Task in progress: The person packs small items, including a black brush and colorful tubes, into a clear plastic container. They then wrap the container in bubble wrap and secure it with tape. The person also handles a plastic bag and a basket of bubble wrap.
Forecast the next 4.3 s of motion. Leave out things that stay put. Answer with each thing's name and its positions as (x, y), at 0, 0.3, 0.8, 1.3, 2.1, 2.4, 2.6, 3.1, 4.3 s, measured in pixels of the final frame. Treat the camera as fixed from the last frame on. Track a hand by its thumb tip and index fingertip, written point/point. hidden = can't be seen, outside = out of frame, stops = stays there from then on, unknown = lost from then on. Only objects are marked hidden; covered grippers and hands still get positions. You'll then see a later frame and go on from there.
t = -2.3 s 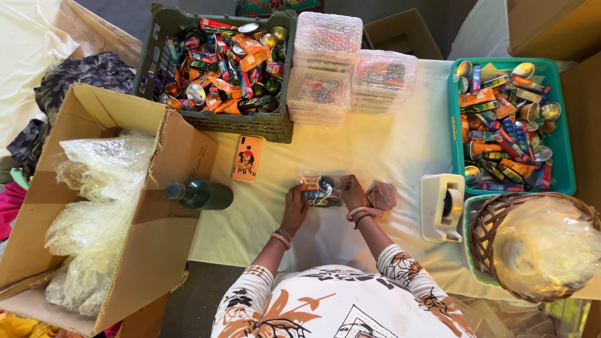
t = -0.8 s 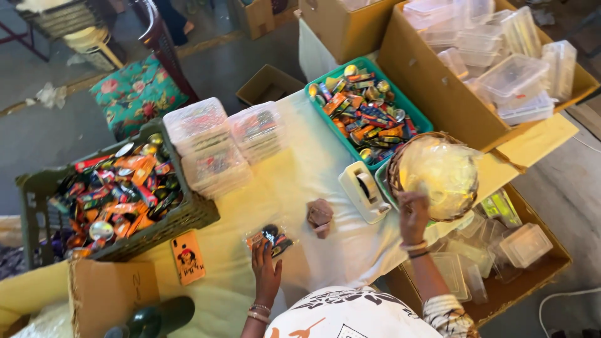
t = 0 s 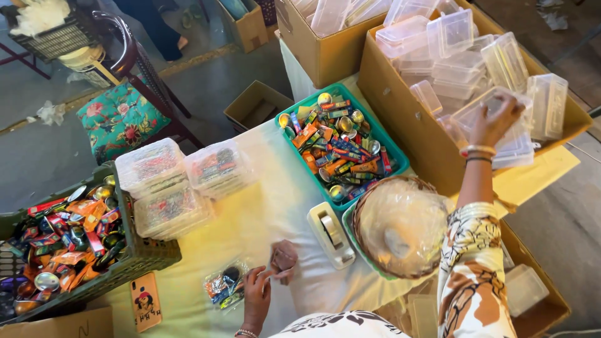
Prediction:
clear plastic container with hinged lid: (451, 34) (451, 34) (491, 26) (447, 45) (239, 295) (231, 295) (234, 293) (229, 303) (222, 300)
crumpled brownish-pink cloth: (285, 260) (285, 260) (285, 260) (285, 260) (285, 260) (293, 259) (274, 259) (251, 270) (297, 245)
left hand: (268, 284)/(271, 272) (273, 280)/(275, 269) (271, 288)/(273, 276) (286, 274)/(285, 266) (207, 310)/(211, 282) (207, 309)/(201, 284) (221, 305)/(209, 283) (226, 314)/(213, 290) (219, 331)/(190, 293)
right hand: (484, 107)/(497, 98) (458, 65)/(487, 39) (463, 57)/(499, 34) (465, 75)/(481, 64) (270, 269)/(259, 250) (295, 260)/(291, 251) (275, 261)/(270, 256) (243, 280)/(240, 264) (241, 309)/(237, 282)

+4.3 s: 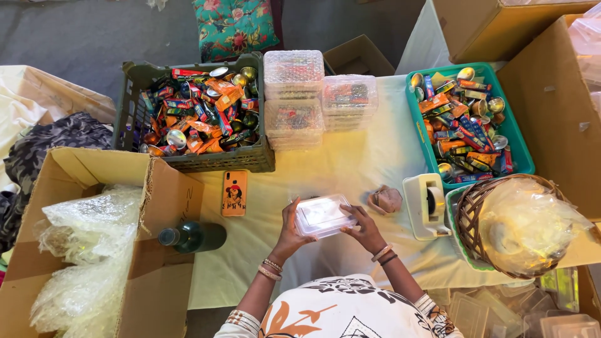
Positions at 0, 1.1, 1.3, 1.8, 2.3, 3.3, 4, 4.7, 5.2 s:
clear packet of colorful small items: hidden (311, 208) (312, 206) (358, 194) (325, 205) stops
clear plastic container with hinged lid: (324, 216) (284, 243) (284, 244) (314, 202) (322, 199) stops
left hand: (319, 240)/(298, 198) (250, 239)/(257, 242) (244, 239)/(251, 241) (283, 193)/(286, 196) (307, 194)/(292, 180) (328, 221)/(322, 200) (327, 222)/(328, 204) (323, 221)/(327, 204) (311, 200)/(294, 181)
right hand: (341, 229)/(342, 205) (326, 196)/(334, 186) (328, 192)/(332, 188) (378, 183)/(381, 179) (337, 185)/(339, 183) (336, 195)/(335, 190) (343, 213)/(338, 191) (348, 204)/(344, 193) (345, 204)/(345, 193)

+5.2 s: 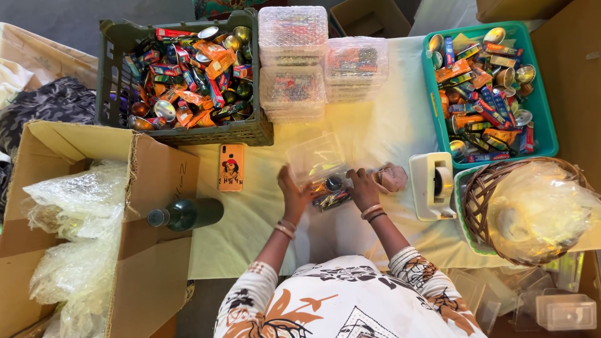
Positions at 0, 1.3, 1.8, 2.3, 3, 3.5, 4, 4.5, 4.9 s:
clear packet of colorful small items: (330, 192) (329, 190) (335, 186) (341, 184) stops
clear plastic container with hinged lid: (326, 183) (329, 191) (333, 186) (342, 174) (340, 184) stops
bubble wrap sheet: hidden hidden hidden hidden (92, 247) (93, 241) (109, 225) (99, 219) (118, 217)
left hand: (312, 183)/(294, 163) (323, 212)/(332, 197) (318, 222)/(325, 200) (147, 265)/(140, 255) (70, 265)/(60, 263) (104, 256)/(83, 250) (57, 263)/(63, 256) (78, 234)/(76, 235) (140, 234)/(100, 207)
right hand: (348, 188)/(348, 176) (349, 205)/(349, 194) (354, 202)/(354, 192) (361, 194)/(357, 182) (309, 180)/(305, 170) (121, 225)/(98, 216) (156, 163)/(149, 163) (104, 198)/(115, 188) (122, 220)/(115, 216)

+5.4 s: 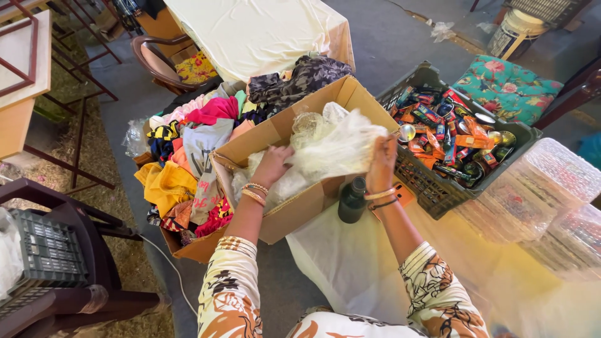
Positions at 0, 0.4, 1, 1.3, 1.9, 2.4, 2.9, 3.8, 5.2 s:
bubble wrap sheet: (340, 146) (384, 147) (436, 244) (455, 286) (498, 329) outside (483, 322) (436, 263) (477, 319)
left hand: (291, 168)/(293, 154) (305, 171)/(308, 155) (358, 197)/(359, 185) (429, 263)/(429, 261) (497, 298)/(503, 287) (478, 287)/(481, 277) (500, 319)/(507, 301) (470, 298)/(476, 300) (481, 310)/(479, 301)
right hand: (375, 140)/(378, 138) (422, 156)/(430, 150) (465, 266)/(477, 259) (487, 312)/(506, 302) outside outside outside outside/(543, 335) (523, 337)/(519, 334)

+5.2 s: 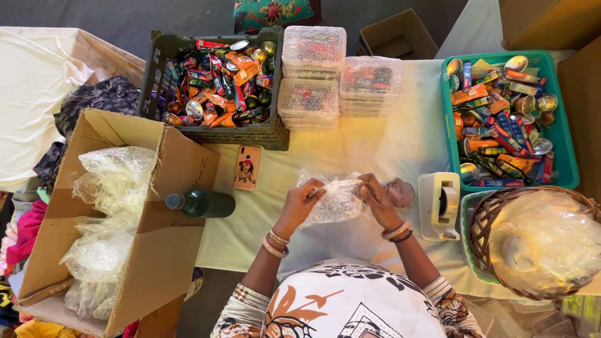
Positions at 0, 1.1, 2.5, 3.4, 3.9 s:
bubble wrap sheet: (333, 199) (325, 166) (326, 186) (328, 186) (317, 182)
left hand: (326, 193)/(322, 188) (299, 183)/(299, 175) (350, 207)/(349, 182) (351, 216)/(354, 194) (338, 204)/(329, 178)
right hand: (364, 185)/(363, 184) (373, 156)/(374, 153) (365, 179)/(369, 170) (383, 158)/(386, 155) (347, 197)/(353, 179)

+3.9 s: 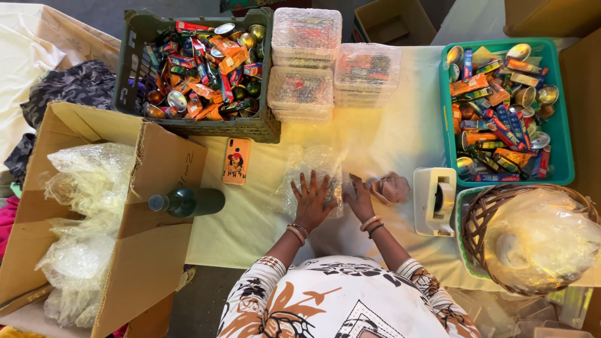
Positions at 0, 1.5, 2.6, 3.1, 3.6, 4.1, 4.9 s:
bubble wrap sheet: (315, 180) (337, 174) stops
left hand: (336, 202)/(327, 175) (311, 179)/(313, 159) (321, 191)/(312, 182) (322, 192)/(315, 181) (304, 198)/(292, 185) (328, 203)/(307, 184) (324, 210)/(312, 199)
right hand: (344, 193)/(351, 174) (338, 198)/(338, 182) (366, 204)/(369, 196) (353, 197)/(359, 182) (332, 209)/(345, 178) (344, 173)/(356, 155) (365, 190)/(372, 186)

